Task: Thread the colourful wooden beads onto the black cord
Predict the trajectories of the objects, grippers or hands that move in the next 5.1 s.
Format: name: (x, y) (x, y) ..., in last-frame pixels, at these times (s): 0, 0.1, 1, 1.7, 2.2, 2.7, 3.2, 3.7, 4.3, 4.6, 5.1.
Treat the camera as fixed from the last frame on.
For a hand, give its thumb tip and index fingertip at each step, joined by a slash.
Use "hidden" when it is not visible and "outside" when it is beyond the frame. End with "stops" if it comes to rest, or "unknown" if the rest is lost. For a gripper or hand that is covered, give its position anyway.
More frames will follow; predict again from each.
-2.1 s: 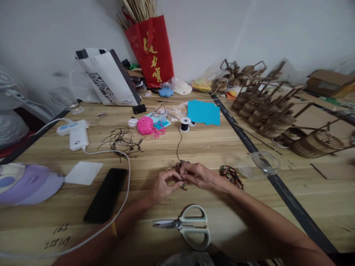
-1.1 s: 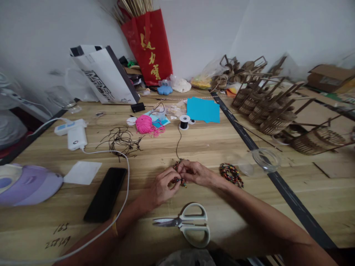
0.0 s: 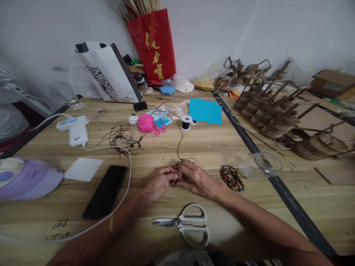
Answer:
right hand: (177, 183)/(180, 180) (177, 180)/(180, 180) (181, 174)/(182, 178) (183, 175)/(183, 178) (184, 176)/(184, 178) (185, 174)/(184, 179) (183, 177)/(180, 177) (182, 178)/(184, 183) (184, 173)/(184, 177) stops

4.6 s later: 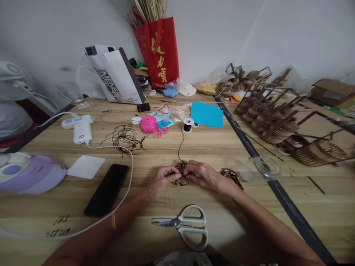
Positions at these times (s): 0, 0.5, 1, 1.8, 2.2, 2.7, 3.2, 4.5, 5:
left hand: (182, 177)/(179, 177) (183, 178)/(179, 181) (183, 182)/(180, 184) (184, 180)/(180, 183) stops

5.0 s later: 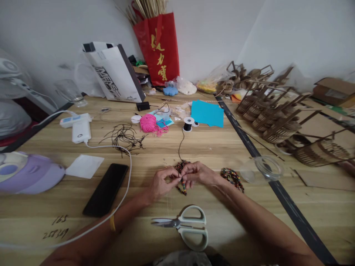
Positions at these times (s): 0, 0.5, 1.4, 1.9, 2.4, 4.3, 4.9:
colourful wooden bead bracelet on black cord: (182, 187) (182, 186) (181, 184) (181, 185) (180, 186) (182, 182) (174, 178)
right hand: (182, 179)/(182, 179) (181, 180)/(183, 179) (183, 181)/(184, 180) (182, 180)/(187, 182) (182, 179)/(187, 182) (184, 179)/(188, 185) (185, 168)/(186, 171)

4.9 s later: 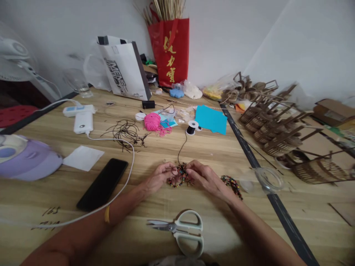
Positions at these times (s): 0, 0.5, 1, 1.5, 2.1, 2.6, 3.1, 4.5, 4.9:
white-handled scissors: (178, 228) (177, 229) (176, 224) (188, 180) stops
left hand: (179, 173)/(177, 172) (174, 167)/(177, 165) (174, 167)/(174, 165) (176, 167)/(178, 165) (178, 169)/(180, 168) (178, 169)/(180, 171) (178, 169)/(180, 170) (178, 172)/(179, 170) (178, 172)/(179, 170)
right hand: (187, 170)/(187, 173) (188, 240)/(177, 230) (186, 234)/(174, 223) (188, 188)/(185, 171) (188, 185)/(185, 170) (189, 185)/(186, 171) (189, 185)/(186, 172) (188, 187)/(185, 173) (188, 187)/(183, 179)

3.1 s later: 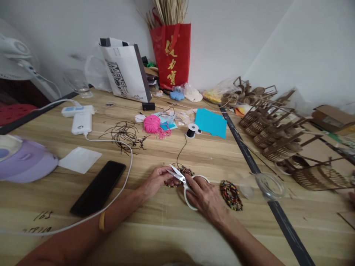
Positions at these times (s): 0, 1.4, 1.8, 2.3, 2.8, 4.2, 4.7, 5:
colourful wooden bead bracelet on black cord: (171, 181) (171, 183) (171, 182) (172, 179) (172, 176) (171, 174) (172, 174) (175, 172)
white-handled scissors: (188, 184) (188, 184) (188, 184) (189, 183) (193, 185) (195, 186) stops
left hand: (177, 174)/(179, 175) (177, 177)/(178, 175) (177, 176)/(178, 175) (177, 174)/(177, 173) (174, 172)/(173, 169) (172, 170)/(169, 167) (172, 169)/(170, 167) (172, 167)/(170, 161)
right hand: (188, 190)/(185, 177) (187, 192)/(184, 177) (187, 193)/(182, 183) (187, 188)/(183, 179) (189, 192)/(184, 183) (193, 195)/(186, 187) stops

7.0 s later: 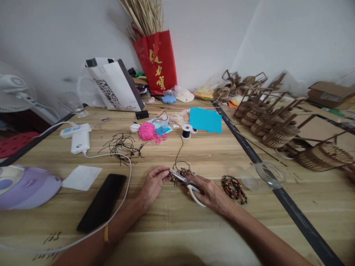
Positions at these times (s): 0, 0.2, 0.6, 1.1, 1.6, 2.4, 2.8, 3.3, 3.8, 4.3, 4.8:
colourful wooden bead bracelet on black cord: (171, 177) (171, 177) (171, 177) (173, 179) (173, 180) (173, 180) (172, 179) (171, 181) (170, 181) (156, 170) (150, 166)
white-handled scissors: (188, 184) (188, 184) (189, 184) (188, 183) (188, 185) (187, 185) (189, 184) (163, 155) (166, 155) (177, 160) (181, 174)
left hand: (169, 173)/(168, 169) (169, 173)/(168, 169) (169, 173)/(168, 169) (173, 176)/(171, 171) (173, 177)/(172, 172) (173, 177)/(172, 172) (169, 172)/(168, 168) (170, 173)/(170, 171) (171, 177)/(172, 172) (158, 160)/(157, 162) (149, 155)/(151, 161)
right hand: (191, 192)/(184, 181) (191, 191)/(184, 180) (190, 192)/(183, 179) (191, 191)/(183, 179) (188, 192)/(182, 180) (189, 191)/(180, 181) (191, 191)/(183, 179) (165, 160)/(158, 151) (167, 155)/(165, 153) (181, 164)/(175, 162) (186, 175)/(179, 172)

